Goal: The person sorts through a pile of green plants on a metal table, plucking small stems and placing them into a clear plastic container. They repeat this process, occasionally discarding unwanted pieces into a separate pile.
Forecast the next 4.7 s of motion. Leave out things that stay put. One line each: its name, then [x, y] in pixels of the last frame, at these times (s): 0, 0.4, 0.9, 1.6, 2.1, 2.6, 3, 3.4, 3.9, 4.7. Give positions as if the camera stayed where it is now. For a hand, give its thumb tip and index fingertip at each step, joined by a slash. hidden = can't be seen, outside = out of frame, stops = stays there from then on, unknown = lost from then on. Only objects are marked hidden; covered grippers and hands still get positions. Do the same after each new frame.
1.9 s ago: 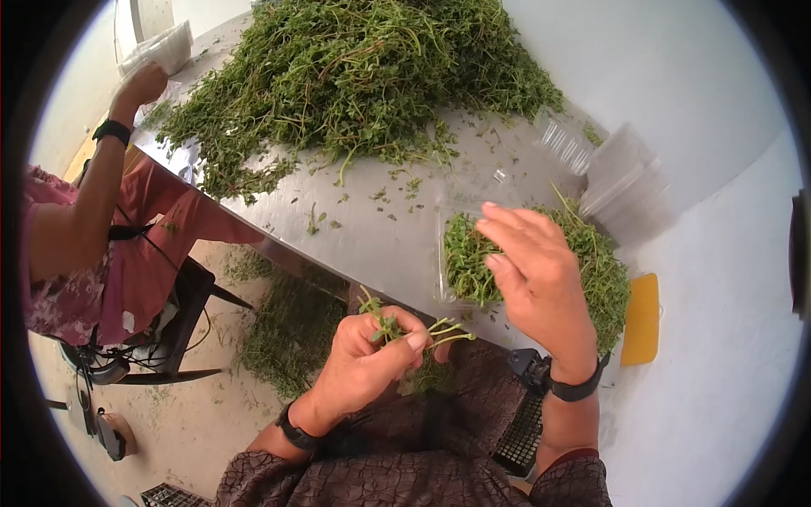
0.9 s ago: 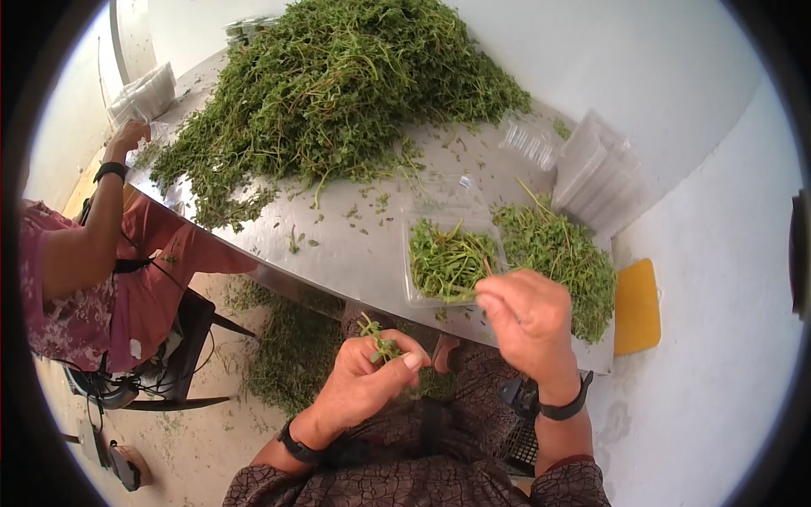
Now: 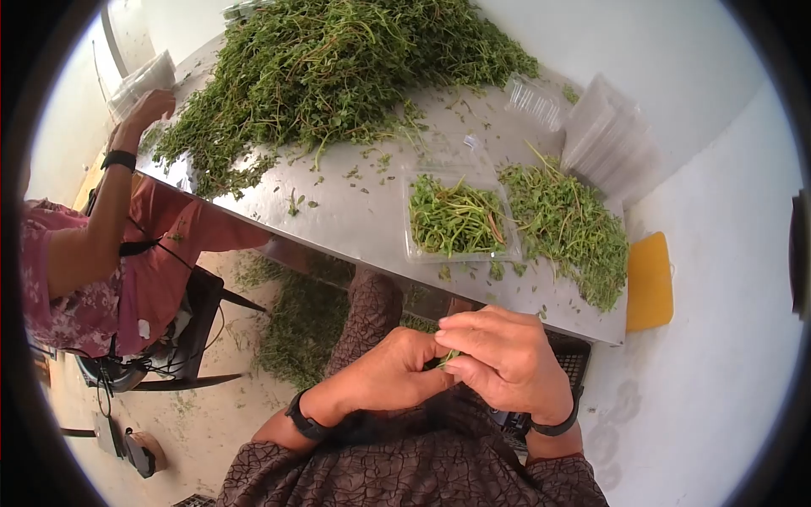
leafy green sprigs with thin stems: [446, 359] [468, 341] [457, 346] [469, 348] [454, 333] [433, 320] [422, 289] [449, 287] hidden hidden
left hand: [457, 379]/[455, 380] [449, 327]/[468, 336] [449, 337]/[457, 348] [468, 350]/[468, 351] [465, 342]/[470, 347] [444, 326]/[448, 335] [421, 293]/[441, 296] [451, 294]/[464, 303] [476, 242]/[505, 207] [449, 286]/[476, 254]
right hand: [447, 365]/[443, 337] [485, 339]/[488, 332] [468, 351]/[473, 329] [486, 353]/[485, 342] [546, 275]/[533, 271] [492, 191]/[492, 173] [508, 245]/[513, 223] [495, 320]/[502, 300] [519, 323]/[523, 314] [522, 300]/[527, 284]

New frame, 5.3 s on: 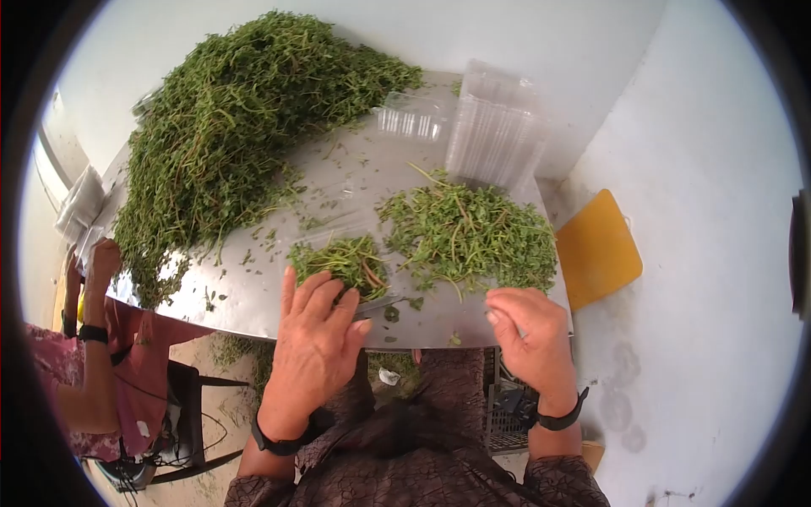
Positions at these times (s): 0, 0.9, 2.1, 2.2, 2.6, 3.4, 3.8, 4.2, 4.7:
long green stem with leaves: hidden hidden hidden [514, 246] [507, 252] [401, 384] [374, 424] [330, 365] [313, 361]
left hand: [356, 328]/[352, 295] [354, 375]/[360, 358] [361, 387]/[370, 375] [361, 388]/[370, 376] [360, 380]/[367, 366] [389, 402]/[391, 415] [376, 428]/[380, 445] [331, 369]/[346, 383] [314, 367]/[325, 378]
right hand: [491, 315]/[492, 304] [521, 231]/[517, 227] [516, 259]/[506, 233] [517, 254]/[510, 238] [515, 250]/[517, 241] [443, 362]/[446, 365] [476, 341]/[480, 342] [431, 351]/[435, 347] [392, 283]/[391, 273]

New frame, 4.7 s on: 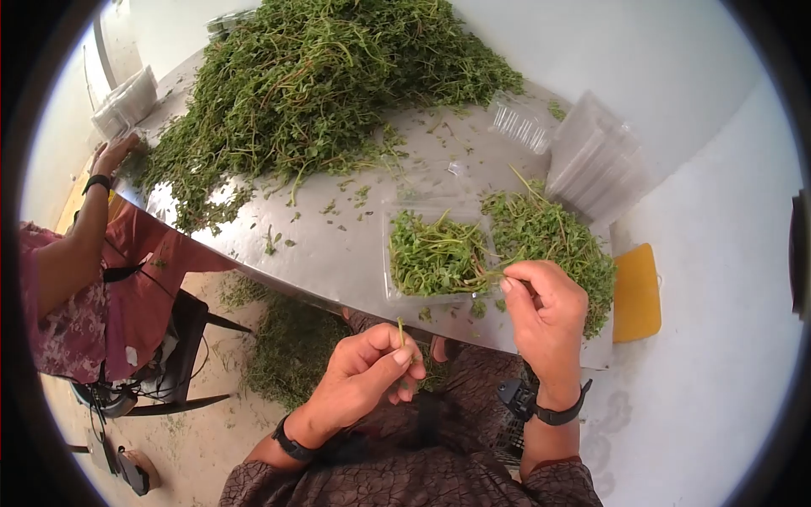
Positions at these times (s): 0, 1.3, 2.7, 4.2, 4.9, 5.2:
long green stem with leaves: [403, 342] [450, 365] hidden hidden hidden hidden
left hand: [405, 349]/[412, 363] [445, 381]/[448, 374] [419, 271]/[430, 251] [409, 313]/[422, 283] [458, 310]/[463, 273] [459, 308]/[464, 272]
right hand: [507, 282]/[511, 272] [454, 371]/[454, 349] [484, 331]/[496, 322] [486, 271]/[493, 251] [475, 305]/[480, 284] [472, 300]/[479, 285]

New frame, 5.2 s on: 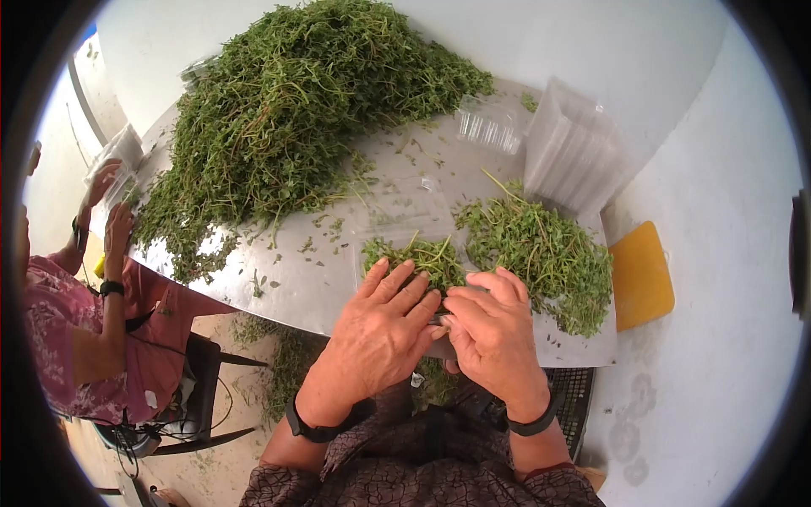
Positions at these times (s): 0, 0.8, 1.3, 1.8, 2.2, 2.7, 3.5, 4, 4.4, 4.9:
left hand: [435, 329]/[437, 292] [435, 320]/[434, 277] [433, 319]/[433, 279] [421, 320]/[427, 280] [421, 307]/[421, 268] [416, 304]/[420, 264] [403, 375]/[395, 355] [393, 372]/[396, 363] [393, 375]/[397, 367] [395, 380]/[401, 372]
right hand: [449, 319]/[453, 303] [444, 302]/[450, 276] [438, 291]/[441, 257] [428, 289]/[435, 261] [438, 299]/[445, 269] [582, 280]/[588, 256] [608, 275]/[602, 249] [599, 282]/[598, 275] [585, 291]/[594, 281] [588, 302]/[597, 281]

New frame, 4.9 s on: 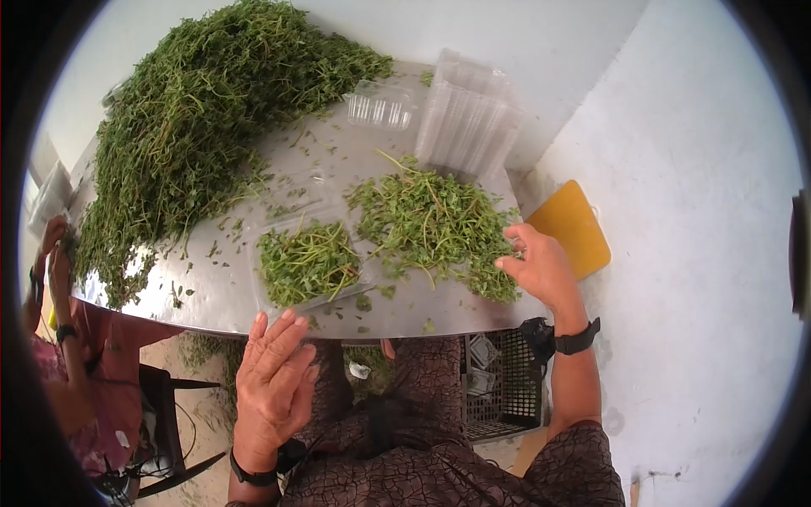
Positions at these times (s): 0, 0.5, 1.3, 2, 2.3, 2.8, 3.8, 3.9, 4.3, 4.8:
small leafy green sprig: hidden [513, 265] [505, 270] [406, 372] [394, 376] [385, 376] stops
left hand: [304, 367]/[308, 357] [304, 371]/[308, 360] [360, 383]/[375, 350] [404, 368]/[423, 360] [392, 369]/[407, 366] [383, 369]/[398, 367] stops
right hand: [501, 261]/[508, 239] [510, 268]/[511, 259] [509, 273]/[507, 263] [418, 392]/[414, 370] [504, 319]/[515, 302] [492, 282]/[509, 249] [481, 243]/[478, 235] [478, 225]/[479, 218] [473, 284]/[474, 273] [492, 234]/[495, 227]

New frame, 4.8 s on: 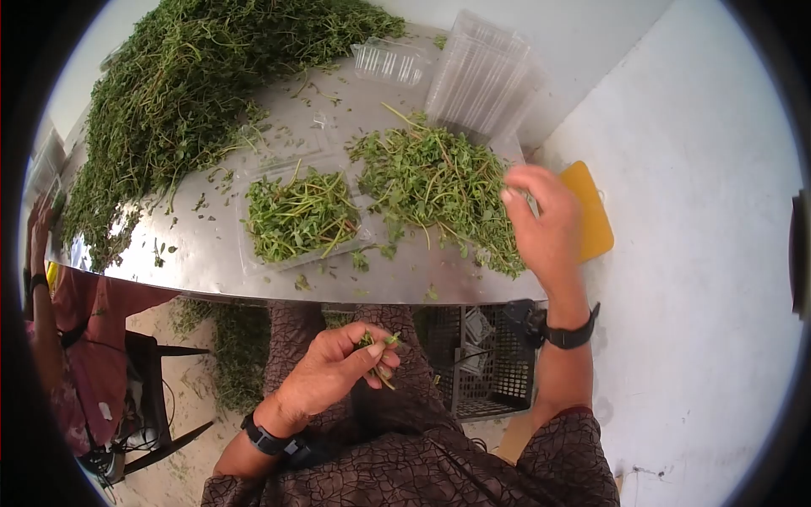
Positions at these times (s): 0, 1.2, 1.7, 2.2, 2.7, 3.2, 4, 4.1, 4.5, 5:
small leafy green sprig: [378, 350] [374, 344] [380, 347] [377, 346] [372, 347] [372, 348] [373, 327] [367, 323] [355, 324] [339, 343]
clump of loose green leaves: [499, 251] [499, 251] [495, 249] [473, 287] [444, 318] hidden hidden hidden hidden hidden
left hand: [378, 345]/[393, 344] [375, 338]/[390, 337] [380, 341]/[394, 340] [376, 340]/[391, 338] [372, 342]/[386, 339] [370, 341]/[385, 339] [374, 317]/[394, 314] [369, 315]/[391, 313] [357, 319]/[376, 287] [340, 334]/[362, 302]
right hand: [508, 196]/[511, 189] [511, 228]/[512, 216] [487, 245]/[489, 228] [475, 298]/[469, 286] [454, 353]/[450, 347] [469, 274]/[472, 265] [458, 187]/[468, 184] [462, 184]/[472, 186] [388, 300]/[382, 273] [367, 338]/[364, 331]

